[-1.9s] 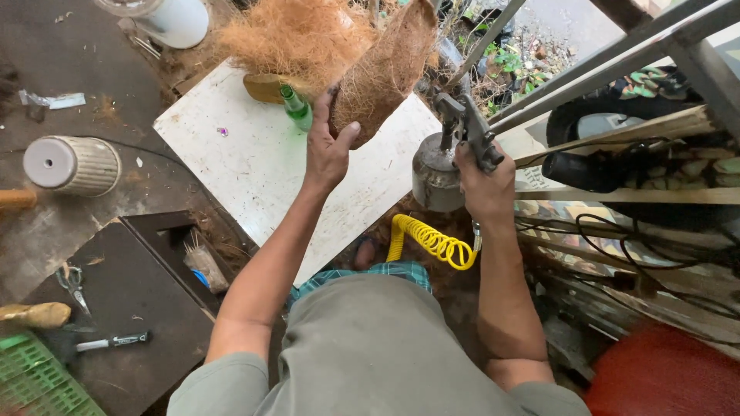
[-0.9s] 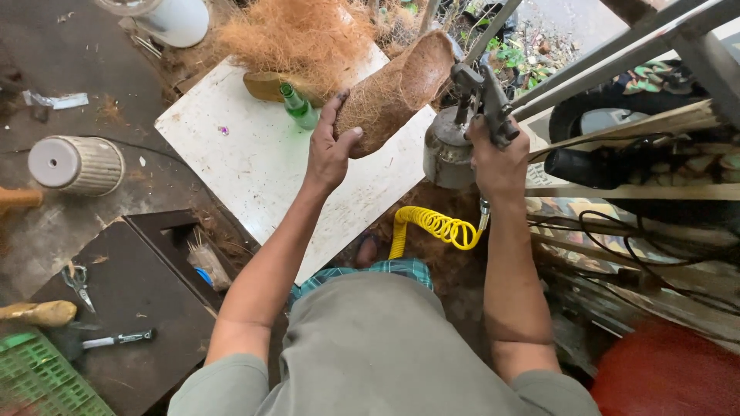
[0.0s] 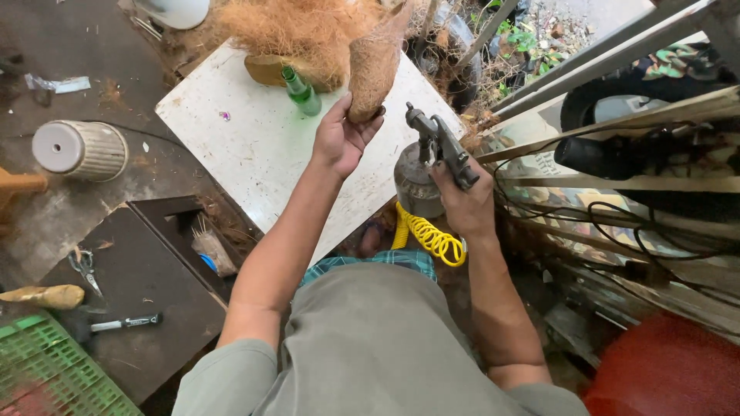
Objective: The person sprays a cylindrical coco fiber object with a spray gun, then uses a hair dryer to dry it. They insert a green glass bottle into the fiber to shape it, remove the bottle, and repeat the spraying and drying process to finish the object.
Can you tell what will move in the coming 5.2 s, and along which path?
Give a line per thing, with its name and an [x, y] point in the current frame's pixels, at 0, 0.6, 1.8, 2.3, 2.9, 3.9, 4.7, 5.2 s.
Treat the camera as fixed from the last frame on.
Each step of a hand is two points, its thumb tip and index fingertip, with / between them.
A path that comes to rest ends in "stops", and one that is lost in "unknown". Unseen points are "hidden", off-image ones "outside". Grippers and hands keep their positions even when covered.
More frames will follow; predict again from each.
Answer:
brown coco fiber shoe-shaped shell: [375, 64] [389, 63] [383, 67] [390, 78] [382, 69] [397, 88] [370, 86] [371, 74]
metal spray gun with canister: [431, 158] [431, 162] [452, 143] [461, 143] [440, 163] [454, 152] [434, 156] [418, 161]
left hand: [349, 93]/[363, 96] [362, 94]/[378, 105] [352, 106]/[373, 109] [358, 135]/[332, 100] [352, 110]/[374, 103] [386, 128]/[389, 125] [350, 113]/[336, 102] [366, 109]/[342, 92]
right hand: [439, 164]/[437, 178] [437, 164]/[433, 173] [459, 148]/[448, 160] [479, 138]/[461, 142] [443, 171]/[444, 169] [463, 150]/[460, 166] [443, 160]/[431, 161] [416, 162]/[417, 166]

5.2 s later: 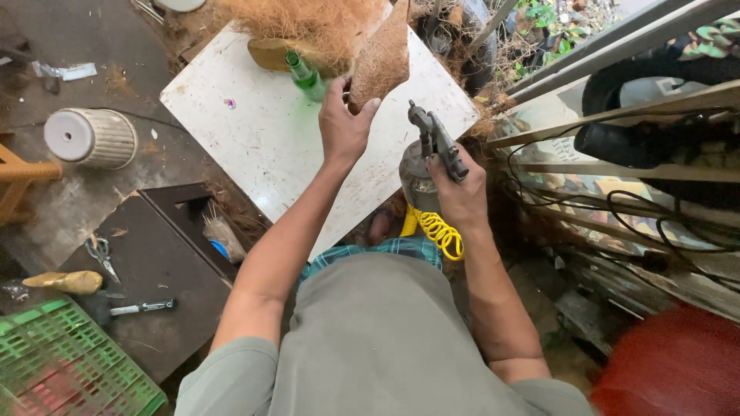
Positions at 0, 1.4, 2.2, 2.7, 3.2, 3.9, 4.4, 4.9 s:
brown coco fiber shoe-shaped shell: [380, 60] [382, 66] [400, 63] [420, 82] [397, 87] [378, 61] [403, 62] [401, 58]
metal spray gun with canister: [430, 154] [434, 140] [440, 152] [451, 140] [445, 138] [446, 162] [455, 156] [458, 148]
left hand: [376, 98]/[350, 79] [361, 88]/[338, 74] [359, 85]/[368, 88] [391, 127]/[397, 111] [402, 132]/[398, 118] [371, 77]/[385, 84] [382, 80]/[397, 88] [368, 78]/[395, 86]
right hand: [428, 155]/[429, 159] [432, 143]/[432, 139] [443, 158]/[440, 146] [445, 146]/[454, 123] [433, 152]/[446, 122] [445, 170]/[446, 151] [465, 158]/[461, 170] [468, 149]/[464, 169]

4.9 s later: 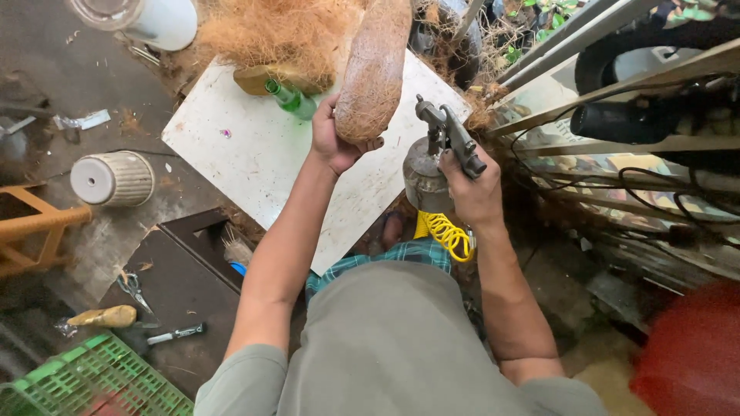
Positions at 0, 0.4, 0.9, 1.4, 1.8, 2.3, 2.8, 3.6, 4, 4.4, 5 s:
brown coco fiber shoe-shaped shell: [373, 69] [373, 79] [372, 76] [382, 89] [376, 80] [368, 67] [376, 68] [383, 84] [379, 88] [384, 88] [340, 65]
metal spray gun with canister: [438, 153] [454, 139] [448, 149] [466, 135] [463, 137] [446, 143] [451, 137] [464, 129] [469, 126] [446, 136] [500, 89]
left hand: [343, 94]/[372, 97] [336, 102]/[365, 105] [331, 100]/[364, 108] [336, 120]/[362, 116] [357, 123]/[341, 87] [346, 116]/[334, 70] [344, 116]/[349, 72] [338, 113]/[371, 91] [336, 112]/[368, 97] [348, 111]/[375, 96] [342, 114]/[306, 73]
right hand: [448, 152]/[447, 173] [463, 134]/[456, 156] [456, 152]/[453, 169] [476, 131]/[467, 153] [468, 140]/[464, 149] [440, 147]/[447, 154] [445, 143]/[450, 144] [464, 117]/[476, 138] [470, 110]/[477, 128] [444, 138]/[451, 148] [514, 86]/[525, 88]

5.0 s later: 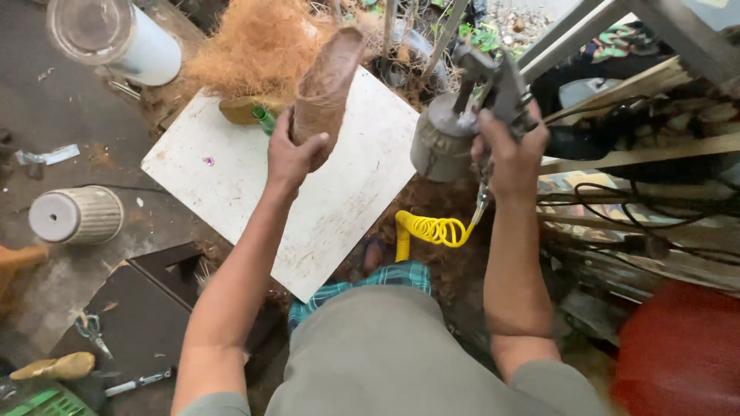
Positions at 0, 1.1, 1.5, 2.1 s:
brown coco fiber shoe-shaped shell: [325, 97] [304, 128] [329, 148] [329, 157]
metal spray gun with canister: [468, 113] outside [482, 14] [465, 37]
left hand: [328, 140]/[293, 104] [333, 190]/[268, 151] [347, 205]/[305, 162] [314, 209]/[308, 169]
right hand: [480, 109]/[489, 111] outside unknown

